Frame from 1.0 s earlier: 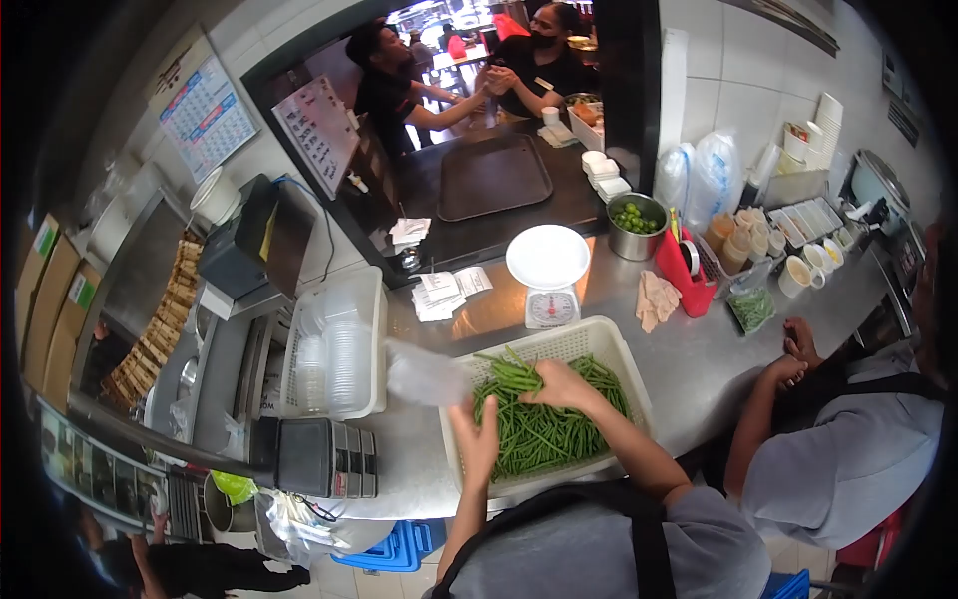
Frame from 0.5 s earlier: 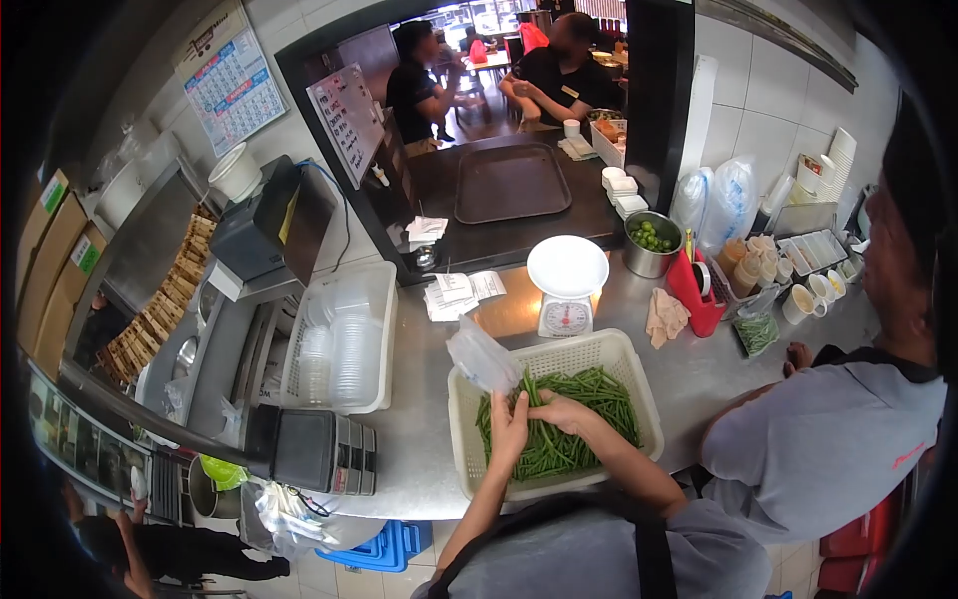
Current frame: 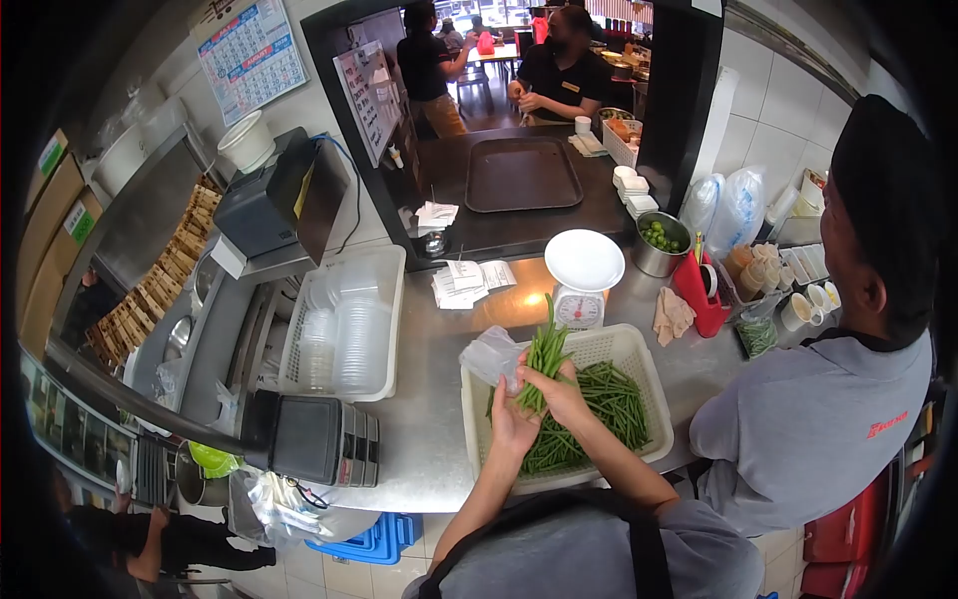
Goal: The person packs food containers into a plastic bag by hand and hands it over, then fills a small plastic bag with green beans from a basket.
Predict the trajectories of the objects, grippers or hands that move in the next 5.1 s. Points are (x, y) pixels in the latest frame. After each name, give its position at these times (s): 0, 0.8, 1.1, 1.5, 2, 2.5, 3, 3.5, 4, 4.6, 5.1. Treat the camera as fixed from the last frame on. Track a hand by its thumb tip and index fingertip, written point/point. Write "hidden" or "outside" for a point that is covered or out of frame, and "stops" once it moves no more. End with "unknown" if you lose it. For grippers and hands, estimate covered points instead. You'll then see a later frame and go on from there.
small clear plastic bag: (493, 359) (493, 350) (480, 350) (489, 338) (450, 262) (486, 306) (483, 342) (517, 382) (520, 388) (529, 372) (493, 359)
bunch of green beans: (542, 359) (560, 364) (570, 358) (560, 373) (548, 407) (546, 397) (548, 372) (570, 372) (530, 383) (540, 380) (504, 381)
left hand: (504, 378)/(527, 370) (521, 384)/(525, 371) (496, 378)/(515, 365) (521, 370)/(527, 360) (513, 324)/(497, 297) (518, 358)/(511, 342) (486, 367)/(523, 354) (524, 399)/(525, 390) (528, 404)/(531, 372) (525, 387)/(530, 345) (567, 393)/(574, 368)
right hand: (520, 371)/(523, 363) (546, 355)/(547, 357) (564, 338)/(565, 341) (539, 370)/(544, 369) (534, 416)/(536, 410) (538, 380)/(531, 379) (544, 356)/(546, 356) (573, 351)/(570, 352) (537, 398)/(540, 381) (576, 388)/(561, 374) (596, 443)/(619, 387)

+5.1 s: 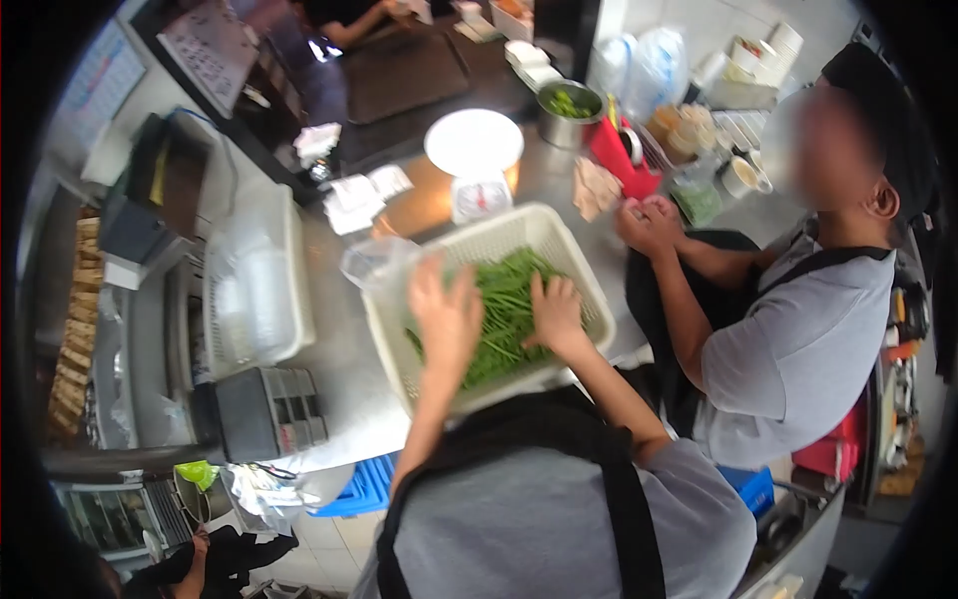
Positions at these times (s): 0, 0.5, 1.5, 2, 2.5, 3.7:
bunch of green beans: hidden (494, 301) (480, 308) (469, 252) (464, 262) (489, 269)
left hand: (470, 297)/(470, 267) (479, 327)/(471, 298) (451, 300)/(454, 280) (405, 285)/(437, 265) (421, 283)/(438, 261) (424, 277)/(429, 257)
right hand: (528, 343)/(540, 276) (523, 314)/(520, 270) (469, 323)/(458, 306) (446, 262)/(449, 247) (426, 286)/(435, 233) (466, 264)/(468, 250)

